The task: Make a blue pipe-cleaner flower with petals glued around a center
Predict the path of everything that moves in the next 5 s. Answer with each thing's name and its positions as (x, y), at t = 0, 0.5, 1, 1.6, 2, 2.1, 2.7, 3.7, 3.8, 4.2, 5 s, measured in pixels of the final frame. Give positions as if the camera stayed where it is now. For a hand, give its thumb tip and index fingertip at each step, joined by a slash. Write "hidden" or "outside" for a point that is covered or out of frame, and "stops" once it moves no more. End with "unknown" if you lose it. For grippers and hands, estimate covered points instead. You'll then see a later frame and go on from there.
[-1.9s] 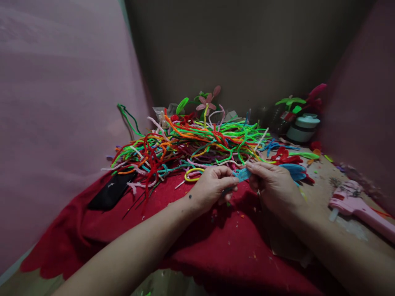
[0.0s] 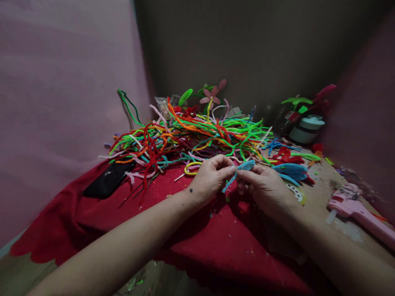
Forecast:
blue pipe-cleaner petal: (244, 167) (247, 165) (240, 167) (237, 169) (236, 171) (237, 172) (239, 168) (240, 162) (242, 164) (244, 167) (249, 165)
left hand: (239, 168)/(234, 171) (243, 174)/(238, 173) (236, 165)/(237, 161) (239, 167)/(240, 171) (239, 169)/(238, 175) (240, 169)/(238, 173) (220, 153)/(217, 158) (238, 173)/(235, 178) (238, 176)/(234, 179) (233, 174)/(233, 179) (242, 175)/(239, 181)
right hand: (236, 171)/(242, 180) (239, 169)/(243, 177) (236, 170)/(234, 177) (234, 178)/(240, 188) (231, 181)/(239, 191) (231, 181)/(239, 192) (233, 178)/(241, 189) (239, 172)/(238, 174) (239, 172)/(240, 175) (238, 175)/(244, 184) (242, 169)/(239, 174)

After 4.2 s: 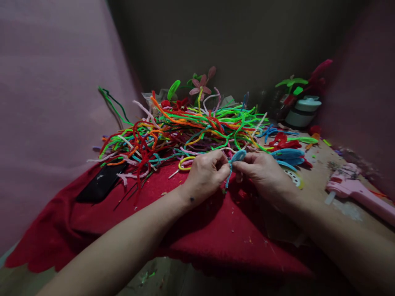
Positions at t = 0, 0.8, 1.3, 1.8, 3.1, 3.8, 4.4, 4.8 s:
blue pipe-cleaner petal: (238, 157) (241, 155) (242, 154) (241, 153) (210, 138) (271, 153) stops
left hand: (226, 166)/(227, 170) (235, 166)/(232, 172) (234, 162)/(230, 168) (237, 164)/(242, 179) (220, 148)/(219, 153) (273, 157)/(271, 160) (272, 155)/(269, 149) (275, 158)/(267, 158)
right hand: (232, 166)/(238, 175) (234, 160)/(232, 165) (233, 160)/(244, 168) (234, 160)/(234, 164) (230, 158)/(234, 170) (217, 204)/(223, 207) (219, 199)/(230, 202) (218, 197)/(232, 202)

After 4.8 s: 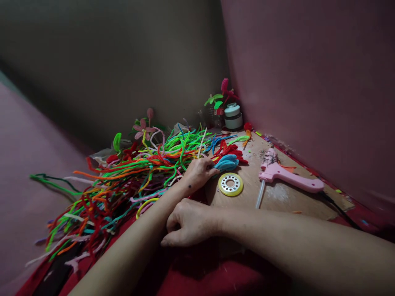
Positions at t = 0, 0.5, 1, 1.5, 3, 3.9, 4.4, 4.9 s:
left hand: (219, 170)/(215, 172) (192, 168)/(195, 168) (173, 192)/(178, 190) (151, 186)/(156, 184) (153, 189)/(160, 185) (153, 189)/(158, 188) stops
right hand: (162, 246)/(181, 241) (168, 264)/(185, 257) (194, 145)/(204, 157) (181, 160)/(184, 177) (152, 144)/(150, 147) (171, 261)/(164, 266) (168, 268)/(161, 265) (176, 274)/(163, 274)

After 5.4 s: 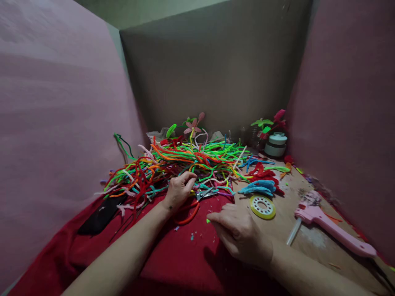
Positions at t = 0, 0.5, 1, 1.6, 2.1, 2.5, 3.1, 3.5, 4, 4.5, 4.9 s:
scissors with red and yellow handles: (195, 201) (196, 198) (195, 200) (195, 204) (200, 212) (197, 210) (195, 204) (196, 211) stops
left hand: (195, 179)/(197, 179) (193, 200)/(194, 196) (185, 206)/(193, 196) (191, 212)/(194, 201) (193, 217)/(201, 207) (196, 213)/(196, 208) (194, 205)/(199, 199) (193, 213)/(197, 208) (184, 184)/(186, 186) (194, 193)/(198, 192) (193, 195)/(196, 194)
right hand: (217, 223)/(208, 222) (229, 184)/(223, 183) (232, 194)/(226, 191) (230, 197)/(228, 203) (233, 191)/(232, 197) (234, 190)/(233, 197) (224, 211)/(223, 215) (223, 212)/(221, 216) (223, 214)/(220, 219) (251, 164)/(254, 163) (248, 165)/(249, 163)

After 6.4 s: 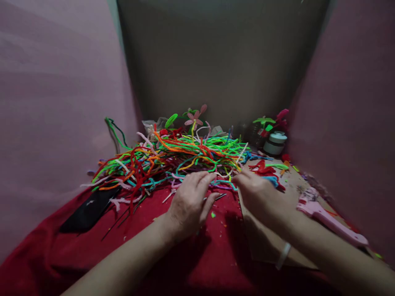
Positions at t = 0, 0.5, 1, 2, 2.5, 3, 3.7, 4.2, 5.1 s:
thin dark green wire stem: (231, 175) (222, 196) (224, 204) (220, 198) (218, 196) (213, 201) (170, 162) (196, 181) (229, 174)
small pale pink flower center: (156, 220) (156, 220) (156, 220) (156, 220) (156, 220) (156, 220) hidden hidden (248, 163)
left hand: (214, 193)/(216, 177) (210, 206)/(223, 202) (215, 215)/(220, 211) (209, 205)/(219, 208) (214, 205)/(225, 203) (215, 209)/(225, 211) (171, 166)/(175, 168) (195, 181)/(196, 183) (228, 177)/(230, 181)
right hand: (246, 183)/(237, 187) (238, 205)/(230, 209) (239, 211)/(233, 218) (230, 200)/(227, 205) (224, 188)/(220, 198) (217, 187)/(214, 202) unknown

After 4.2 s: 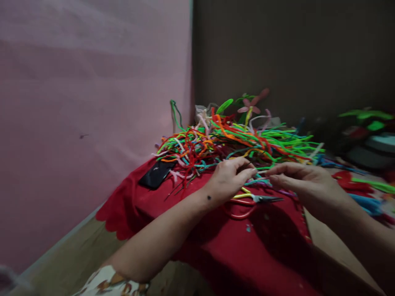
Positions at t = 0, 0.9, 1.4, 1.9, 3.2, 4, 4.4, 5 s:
thin dark green wire stem: (259, 172) (308, 174) (306, 177) (304, 178) (289, 163) (290, 167) (290, 175) (312, 200)
small pale pink flower center: hidden (354, 167) (348, 170) (347, 171) (325, 175) (325, 175) (325, 174) (342, 172)
left hand: (259, 171)/(258, 175) (308, 178)/(307, 183) (299, 183)/(302, 183) (296, 183)/(299, 183) (306, 165)/(313, 163) (312, 171)/(318, 169) (310, 183)/(337, 182) (303, 210)/(354, 215)

